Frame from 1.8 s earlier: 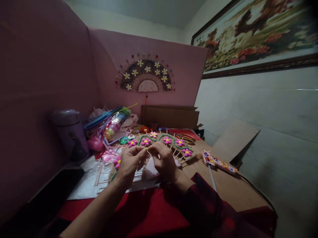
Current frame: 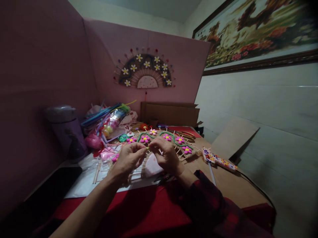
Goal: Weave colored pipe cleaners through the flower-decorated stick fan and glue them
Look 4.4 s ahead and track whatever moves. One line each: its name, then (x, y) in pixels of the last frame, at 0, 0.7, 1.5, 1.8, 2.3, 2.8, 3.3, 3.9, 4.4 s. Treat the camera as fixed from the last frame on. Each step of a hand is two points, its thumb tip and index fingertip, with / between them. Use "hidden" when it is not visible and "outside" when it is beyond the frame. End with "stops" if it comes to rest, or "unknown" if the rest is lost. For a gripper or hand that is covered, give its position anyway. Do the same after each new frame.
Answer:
right hand: (153, 148)/(150, 150) (148, 148)/(146, 151) (147, 151)/(146, 153) (149, 149)/(147, 152) (153, 148)/(150, 149) (148, 150)/(146, 151) (153, 148)/(150, 150) (151, 147)/(148, 148) (155, 150)/(151, 152)

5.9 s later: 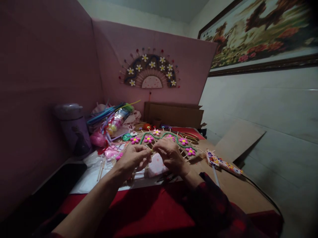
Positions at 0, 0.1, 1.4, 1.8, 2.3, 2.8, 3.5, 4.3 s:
small yellow-green pipe cleaner coil: (152, 151) (153, 153) (151, 149) (152, 150) (150, 144) (151, 146) (149, 146) (152, 147)
left hand: (153, 151)/(150, 159) (153, 153)/(150, 160) (153, 149)/(151, 157) (153, 149)/(150, 156) (151, 144)/(150, 147) (152, 146)/(150, 150) (150, 147)/(148, 149) (152, 147)/(150, 151)

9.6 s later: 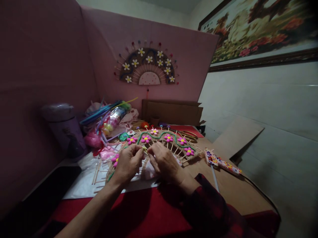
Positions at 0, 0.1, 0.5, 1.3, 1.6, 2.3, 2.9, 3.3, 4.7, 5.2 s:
small yellow-green pipe cleaner coil: (145, 148) (145, 149) (146, 149) (150, 154) (150, 151) (149, 151) (150, 150) (150, 151) (146, 147) (146, 150)
left hand: (146, 149)/(144, 155) (147, 148)/(144, 155) (148, 148)/(146, 155) (152, 156)/(151, 160) (152, 153)/(151, 158) (151, 154)/(151, 156) (150, 151)/(149, 159) (150, 153)/(149, 160) (146, 148)/(144, 154) (145, 151)/(144, 156)
right hand: (150, 155)/(148, 156) (150, 154)/(148, 156) (150, 154)/(149, 156) (153, 151)/(152, 154) (152, 150)/(152, 153) (152, 150)/(152, 153) (154, 147)/(153, 150) (154, 147)/(154, 150) (151, 149)/(149, 151) (149, 151)/(146, 149)

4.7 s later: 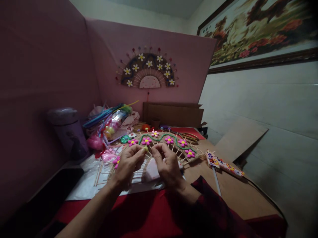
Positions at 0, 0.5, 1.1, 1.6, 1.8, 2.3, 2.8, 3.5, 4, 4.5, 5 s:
small yellow-green pipe cleaner coil: (146, 149) (146, 151) (148, 154) (149, 154) (150, 154) (150, 154) (151, 156) (150, 154) (149, 152) (149, 153) (154, 157)
left hand: (146, 150)/(144, 156) (145, 152)/(144, 157) (147, 154)/(144, 160) (148, 155)/(145, 161) (148, 155)/(145, 161) (149, 154)/(146, 161) (150, 155)/(149, 163) (150, 156)/(151, 164) (150, 155)/(150, 164) (148, 154)/(150, 164) (152, 165)/(155, 172)
right hand: (151, 151)/(149, 153) (149, 153)/(146, 151) (151, 156)/(149, 155) (151, 158)/(152, 157) (151, 158)/(152, 157) (151, 158)/(152, 157) (151, 159)/(153, 159) (152, 156)/(153, 157) (152, 155)/(152, 157) (151, 155)/(152, 158) (147, 160)/(149, 163)

